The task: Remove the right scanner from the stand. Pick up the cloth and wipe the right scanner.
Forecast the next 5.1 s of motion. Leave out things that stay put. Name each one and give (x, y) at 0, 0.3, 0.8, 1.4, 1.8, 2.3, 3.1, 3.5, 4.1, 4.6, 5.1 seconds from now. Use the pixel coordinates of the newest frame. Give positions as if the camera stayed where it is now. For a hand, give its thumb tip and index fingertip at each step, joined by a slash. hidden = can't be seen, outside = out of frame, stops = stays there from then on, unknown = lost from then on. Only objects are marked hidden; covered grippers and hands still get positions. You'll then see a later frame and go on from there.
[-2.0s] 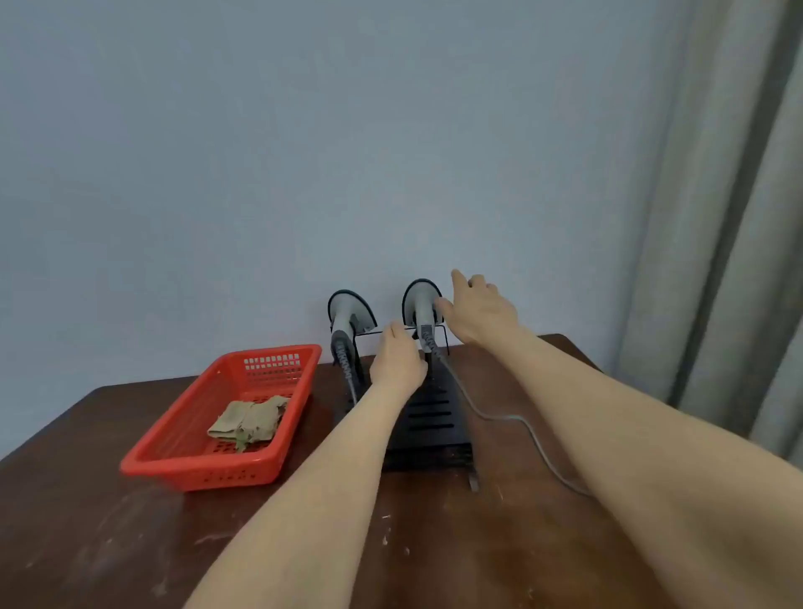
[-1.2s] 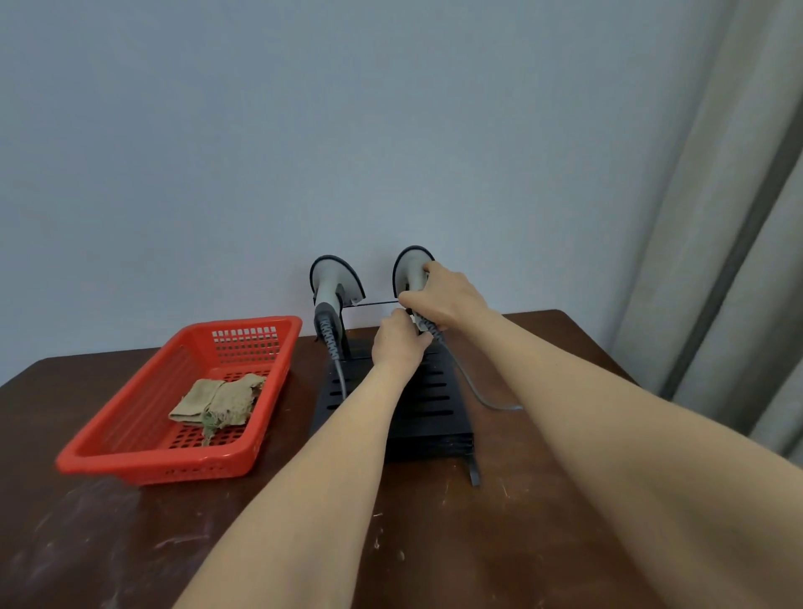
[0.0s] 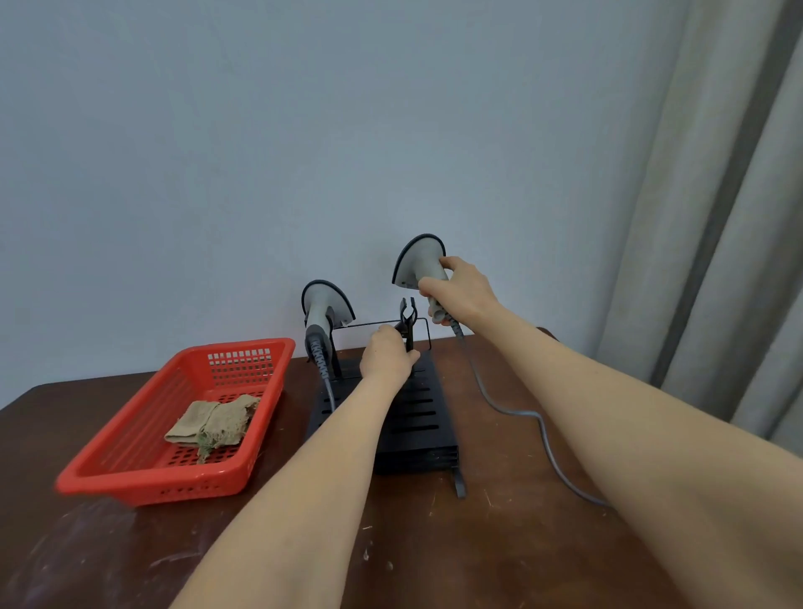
grey corded barcode scanner: (428, 271) (430, 272) (399, 297) (376, 344) (386, 348) (383, 367) (386, 374) (381, 378) (387, 380) (396, 373) (397, 373)
left hand: (414, 351)/(392, 344) (398, 350)/(386, 335) (381, 293)/(391, 322) (372, 327)/(380, 340) (345, 354)/(362, 359) (236, 342)/(253, 328) (211, 340)/(236, 342) (209, 342)/(233, 344) (212, 345)/(237, 348) (237, 323)/(296, 340) (247, 323)/(303, 343)
right hand: (426, 289)/(435, 263) (429, 291)/(436, 264) (405, 325)/(400, 290) (356, 329)/(361, 357) (359, 332)/(364, 363) (354, 375)/(353, 387) (350, 374)/(356, 396) (344, 378)/(360, 402) (352, 383)/(369, 404) (360, 376)/(363, 401) (361, 379)/(377, 399)

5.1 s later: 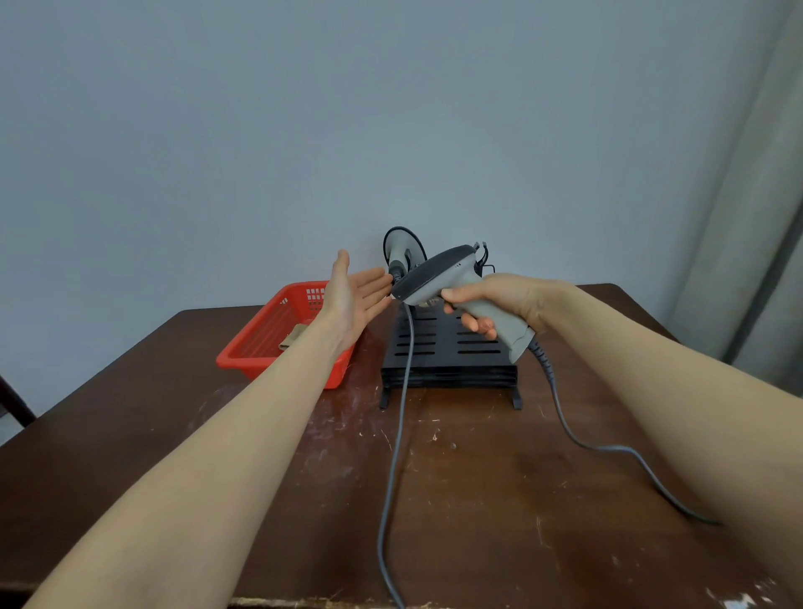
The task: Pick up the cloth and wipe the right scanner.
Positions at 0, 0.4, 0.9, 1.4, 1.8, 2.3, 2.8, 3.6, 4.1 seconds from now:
grey corded barcode scanner: (468, 289) (462, 291) (465, 288) (468, 285) (469, 285) (456, 271) (432, 253) (460, 257) (483, 254)
beige frayed cloth: (295, 337) (295, 337) (295, 337) (295, 337) (295, 337) (295, 337) (325, 338) (332, 276) (450, 210)
left hand: (348, 251)/(388, 274) (351, 253)/(387, 276) (352, 252)/(387, 275) (357, 249)/(391, 273) (358, 248)/(392, 273) (349, 252)/(378, 267) (316, 324)/(309, 320) (314, 266)/(308, 268) (433, 213)/(428, 193)
right hand: (437, 295)/(450, 313) (431, 293)/(433, 317) (433, 294)/(445, 313) (436, 290)/(448, 310) (435, 289)/(448, 309) (433, 270)/(438, 281) (425, 263)/(415, 260) (457, 254)/(439, 262) (496, 252)/(461, 264)

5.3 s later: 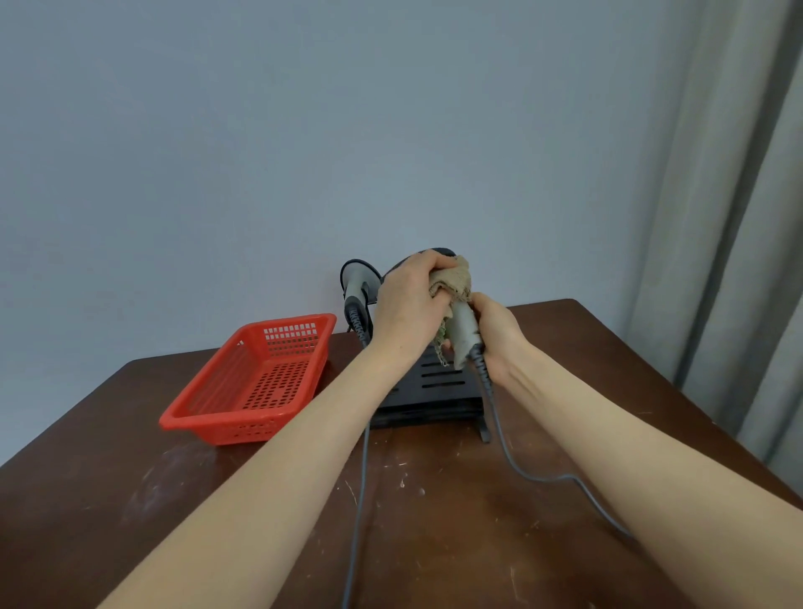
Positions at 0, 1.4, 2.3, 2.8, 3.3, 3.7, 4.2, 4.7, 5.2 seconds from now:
grey corded barcode scanner: (457, 304) (468, 302) (468, 288) (474, 280) (466, 285) (466, 296) (454, 279) (458, 285) (455, 290)
beige frayed cloth: (449, 286) (463, 295) (482, 337) (467, 306) (459, 302) (435, 300) (465, 318) (457, 308) (454, 310)
left hand: (447, 281)/(454, 264) (461, 298)/(467, 273) (477, 345)/(486, 309) (461, 309)/(465, 279) (455, 302)/(461, 271) (423, 297)/(442, 278) (464, 316)/(475, 291) (452, 304)/(463, 278) (444, 309)/(457, 284)
right hand: (460, 298)/(450, 313) (476, 294)/(461, 303) (484, 282)/(459, 301) (486, 273)/(460, 291) (480, 280)/(455, 296) (465, 290)/(451, 303) (462, 274)/(444, 283) (461, 286)/(446, 286) (460, 286)/(443, 292)

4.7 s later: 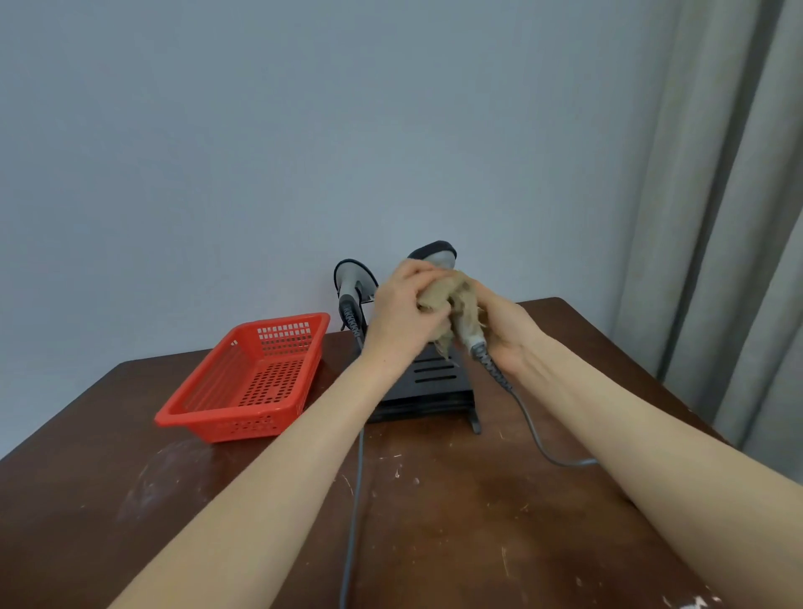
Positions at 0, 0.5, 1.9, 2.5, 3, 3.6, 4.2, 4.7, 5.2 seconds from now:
grey corded barcode scanner: (449, 281) (447, 286) (468, 276) (455, 274) (432, 296) (436, 306) (429, 299) (425, 303) (430, 307)
beige frayed cloth: (449, 300) (447, 302) (423, 341) (444, 317) (468, 309) (446, 292) (445, 327) (448, 314) (451, 309)
left hand: (444, 298)/(454, 274) (436, 303)/(449, 280) (407, 326)/(421, 319) (429, 301)/(413, 276) (454, 327)/(462, 321) (444, 332)/(456, 318) (427, 334)/(440, 322) stops
right hand: (453, 282)/(438, 282) (451, 282)/(435, 288) (462, 279)/(451, 290) (451, 286)/(449, 291) (462, 315)/(453, 303) (451, 294)/(432, 282) (440, 327)/(432, 327) (444, 305)/(432, 301) (444, 296)/(432, 290)

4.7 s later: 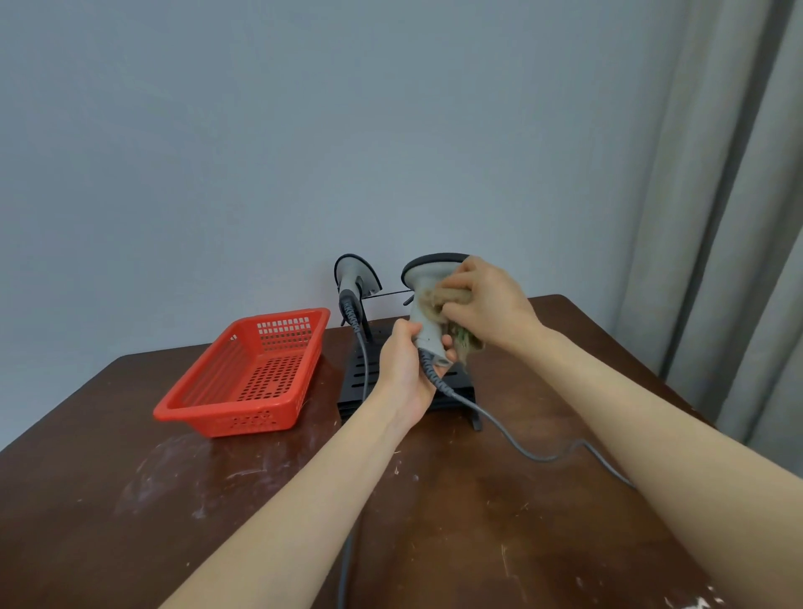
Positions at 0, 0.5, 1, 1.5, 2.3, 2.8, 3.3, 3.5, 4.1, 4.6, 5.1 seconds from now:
grey corded barcode scanner: (427, 299) (432, 302) (422, 303) (440, 307) (455, 300) (450, 307) (449, 316) (454, 317) (439, 304) (453, 294) (448, 300)
beige frayed cloth: (450, 310) (453, 305) (444, 327) (463, 328) (471, 331) (475, 350) (466, 321) (468, 311) (491, 366) (485, 304) (467, 342)
left hand: (426, 327)/(441, 319) (431, 331)/(442, 321) (423, 335)/(436, 324) (441, 340)/(456, 327) (447, 332)/(471, 331) (435, 329)/(470, 331) (434, 328)/(469, 331) (434, 323)/(467, 328) (421, 318)/(457, 323) (436, 330)/(466, 339) (425, 334)/(460, 342)
right hand: (446, 301)/(434, 296) (446, 292)/(434, 285) (439, 320)/(421, 311) (455, 317)/(437, 311) (460, 334)/(458, 310) (458, 340)/(444, 333) (452, 306)/(436, 304) (456, 298)/(443, 291) (477, 358)/(459, 354) (488, 292)/(464, 280) (463, 335)/(440, 330)

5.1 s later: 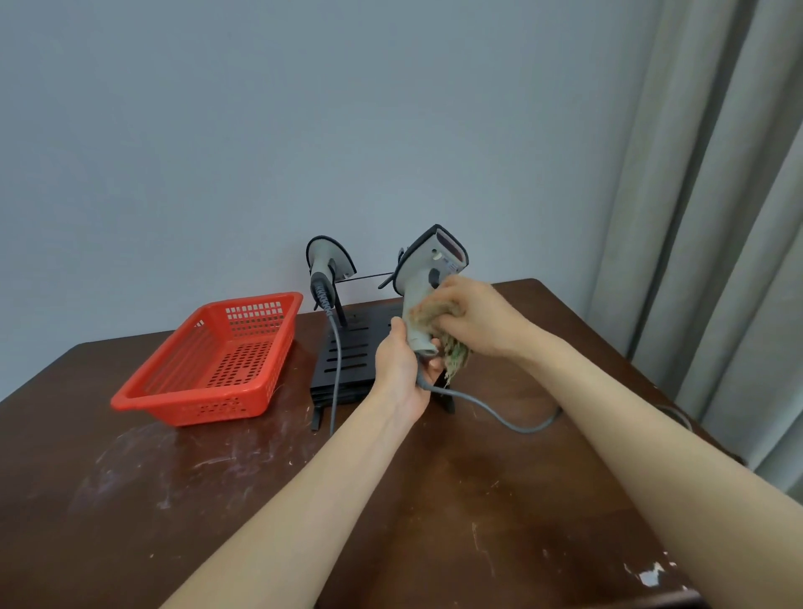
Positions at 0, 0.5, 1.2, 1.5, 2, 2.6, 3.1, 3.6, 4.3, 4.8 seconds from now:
grey corded barcode scanner: (422, 283) (419, 288) (415, 279) (414, 277) (418, 284) (425, 278) (432, 282) (425, 289) (430, 289) (424, 300)
beige frayed cloth: (440, 324) (437, 343) (465, 310) (451, 343) (475, 314) (467, 291) (449, 294) (444, 325) (441, 294) (452, 314)
left hand: (398, 317)/(433, 325) (396, 317)/(430, 329) (400, 308)/(424, 320) (398, 311)/(433, 322) (430, 318)/(439, 322) (449, 319)/(455, 324) (421, 302)/(455, 320) (414, 309)/(446, 328) (411, 303)/(457, 333) (411, 313)/(444, 338)
right hand: (436, 317)/(413, 313) (427, 330)/(411, 332) (463, 289)/(458, 274) (444, 332)/(421, 324) (467, 298)/(460, 292) (457, 267)/(454, 257) (434, 303)/(429, 278) (437, 319)/(413, 309) (435, 283)/(426, 268) (446, 303)/(429, 306)

